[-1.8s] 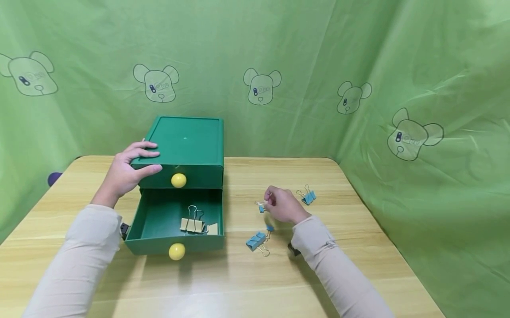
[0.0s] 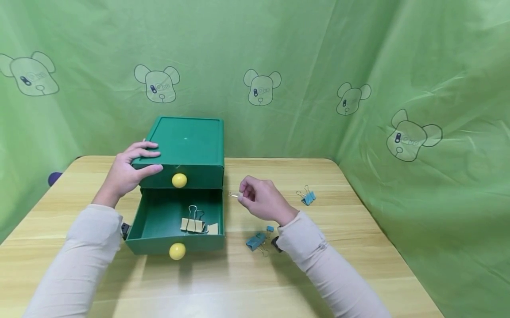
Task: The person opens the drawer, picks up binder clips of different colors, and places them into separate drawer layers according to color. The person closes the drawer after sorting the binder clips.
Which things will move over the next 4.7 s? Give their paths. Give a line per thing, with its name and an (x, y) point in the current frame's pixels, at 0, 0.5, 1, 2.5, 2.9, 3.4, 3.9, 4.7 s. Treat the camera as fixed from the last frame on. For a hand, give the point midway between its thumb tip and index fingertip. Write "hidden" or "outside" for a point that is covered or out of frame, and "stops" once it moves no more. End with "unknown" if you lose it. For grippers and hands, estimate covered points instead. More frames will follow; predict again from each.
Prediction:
small yellow binder clip: (238, 195) (230, 195) (222, 196) (207, 223) (207, 223) hidden hidden hidden
green middle drawer with yellow knob: (177, 224) (177, 224) (177, 224) (177, 224) (178, 222) (182, 206) (183, 197) (183, 197)
left hand: (175, 160) (175, 159) (175, 159) (153, 198) (155, 210) (160, 197) (157, 177) (173, 153)
right hand: (253, 196) (246, 195) (238, 197) (239, 201) (234, 208) (233, 190) (233, 193) (198, 224)

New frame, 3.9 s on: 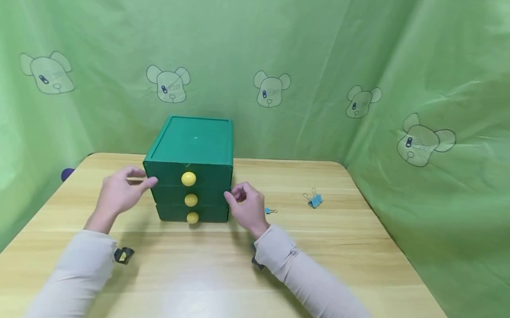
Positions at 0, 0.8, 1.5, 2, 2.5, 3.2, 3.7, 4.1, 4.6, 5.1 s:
green bottom drawer with yellow knob: (193, 214) (192, 214) (189, 239) stops
large blue binder clip: (261, 243) (261, 243) (261, 243) (261, 243) (261, 243) (260, 241) (261, 237) (260, 230) (257, 224) (251, 219)
left hand: (167, 176) (182, 152) stops
right hand: (240, 194) (205, 223) (202, 278) (216, 268) (263, 223) (268, 241) (268, 235) (267, 228) (263, 222) (258, 219)

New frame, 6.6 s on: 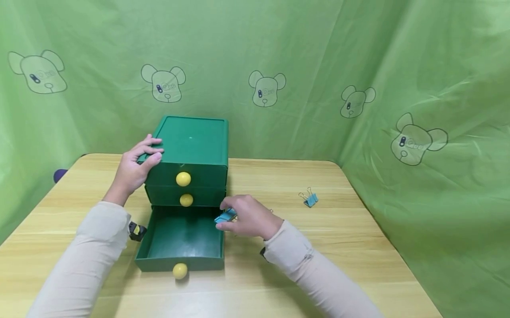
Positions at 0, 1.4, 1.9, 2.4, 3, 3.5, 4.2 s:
large blue binder clip: (226, 216) (208, 220) (205, 219) (197, 249) stops
right hand: (233, 218) (216, 222) (214, 221) (218, 217) (243, 206) (267, 205) (277, 222)

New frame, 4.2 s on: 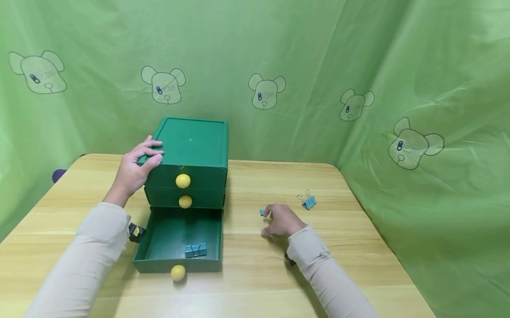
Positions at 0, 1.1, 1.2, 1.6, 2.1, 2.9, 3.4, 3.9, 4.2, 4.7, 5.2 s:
right hand: (275, 224) (278, 230) (278, 230) (279, 230) (288, 209) (314, 196) (312, 203) (313, 206) stops

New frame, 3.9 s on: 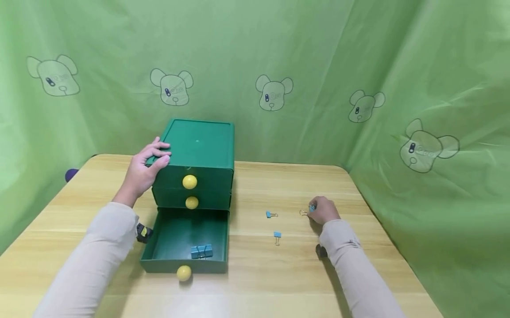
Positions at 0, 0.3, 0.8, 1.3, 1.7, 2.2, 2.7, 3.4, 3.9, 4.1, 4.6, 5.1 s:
medium blue binder clip: (312, 208) (311, 211) (311, 212) (311, 210) (310, 209) (308, 206) (304, 201) (296, 197) (290, 196) (287, 196) (281, 196) (272, 198)
right hand: (320, 209) (319, 211) (321, 213) (320, 211) (320, 210) (315, 205) (311, 199) (303, 195) (297, 195) (295, 195) (288, 196) (281, 197)

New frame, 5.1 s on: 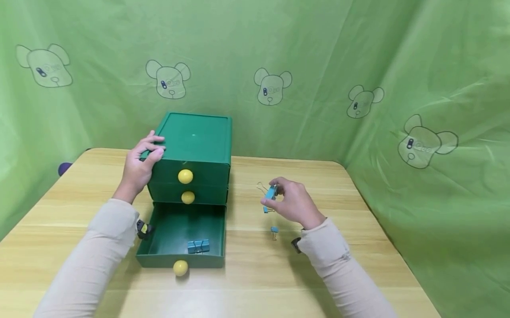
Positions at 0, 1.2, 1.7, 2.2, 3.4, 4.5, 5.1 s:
medium blue binder clip: (270, 193) (247, 200) (237, 204) (228, 208) (216, 213) (214, 229) (214, 229)
right hand: (278, 193) (254, 201) (244, 206) (236, 208) (225, 212) (259, 203) (281, 222)

